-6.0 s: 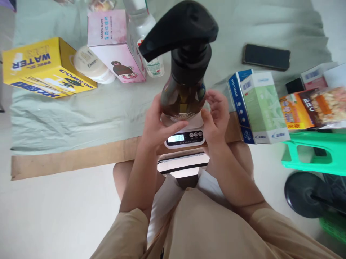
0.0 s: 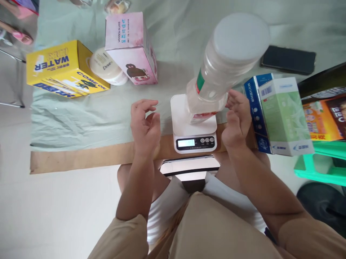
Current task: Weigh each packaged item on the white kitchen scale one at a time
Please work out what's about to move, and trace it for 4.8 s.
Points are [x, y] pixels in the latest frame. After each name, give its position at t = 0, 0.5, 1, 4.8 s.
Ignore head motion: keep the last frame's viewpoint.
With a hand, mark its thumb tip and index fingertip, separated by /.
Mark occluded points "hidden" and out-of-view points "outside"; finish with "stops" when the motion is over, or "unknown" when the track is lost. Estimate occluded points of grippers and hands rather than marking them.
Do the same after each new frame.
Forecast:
left hand: [158, 116]/[158, 105] [167, 110]/[155, 103] [162, 118]/[164, 123] [141, 109]/[158, 118]
right hand: [227, 113]/[227, 91] [226, 112]/[226, 94] [227, 113]/[229, 89] outside

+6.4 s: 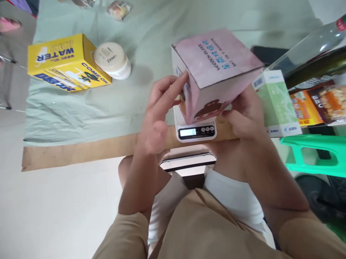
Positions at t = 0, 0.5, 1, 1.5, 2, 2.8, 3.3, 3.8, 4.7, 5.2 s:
pink glass-cup box: [212, 76] [214, 79] [207, 83] [207, 83] [207, 83] [207, 83] [207, 83] [202, 89] [236, 55] [252, 40]
left hand: [158, 117]/[192, 74] [172, 114]/[189, 84] [161, 97]/[163, 95] [158, 94]/[162, 112] [163, 100]/[163, 113] [168, 92]/[172, 104] [175, 103]/[179, 113] [164, 107]/[168, 118] [161, 101]/[167, 111] [120, 75]/[128, 87]

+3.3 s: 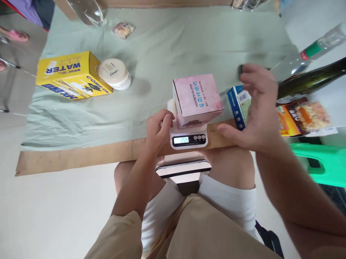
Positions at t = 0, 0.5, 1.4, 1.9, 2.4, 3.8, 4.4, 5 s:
pink glass-cup box: [196, 102] [193, 103] [224, 74] [238, 62] stops
white Dove jar: [115, 74] [115, 74] [115, 74] [115, 74] [116, 76] [188, 99] [189, 110] [189, 110]
left hand: [169, 114]/[172, 123] [159, 118]/[163, 127] [156, 112]/[162, 121] [121, 89]/[128, 99] [100, 84]/[111, 82] [158, 108]/[177, 96] [153, 98]/[157, 99] [147, 94]/[152, 108]
right hand: [212, 133]/[228, 83] [190, 90]/[194, 73] unknown

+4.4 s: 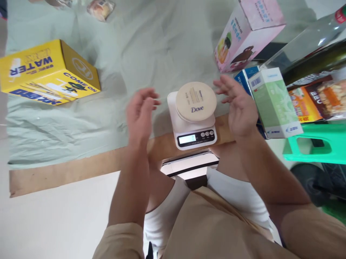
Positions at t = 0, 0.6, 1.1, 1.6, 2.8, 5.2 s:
white Dove jar: [195, 105] [195, 105] [195, 105] [195, 105] [194, 107] [218, 24]
left hand: [151, 95]/[155, 96] [142, 90]/[150, 107] [152, 92]/[156, 109] [159, 101]/[155, 96] [175, 117]/[174, 87] unknown
right hand: [229, 98]/[214, 88] [241, 97]/[226, 95] [234, 100]/[222, 98] [228, 102]/[218, 97] [188, 124]/[189, 98] [100, 100]/[88, 79]

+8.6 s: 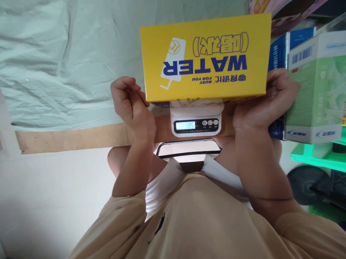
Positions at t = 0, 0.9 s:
left hand: [134, 87]/[136, 90] [115, 89]/[143, 105]

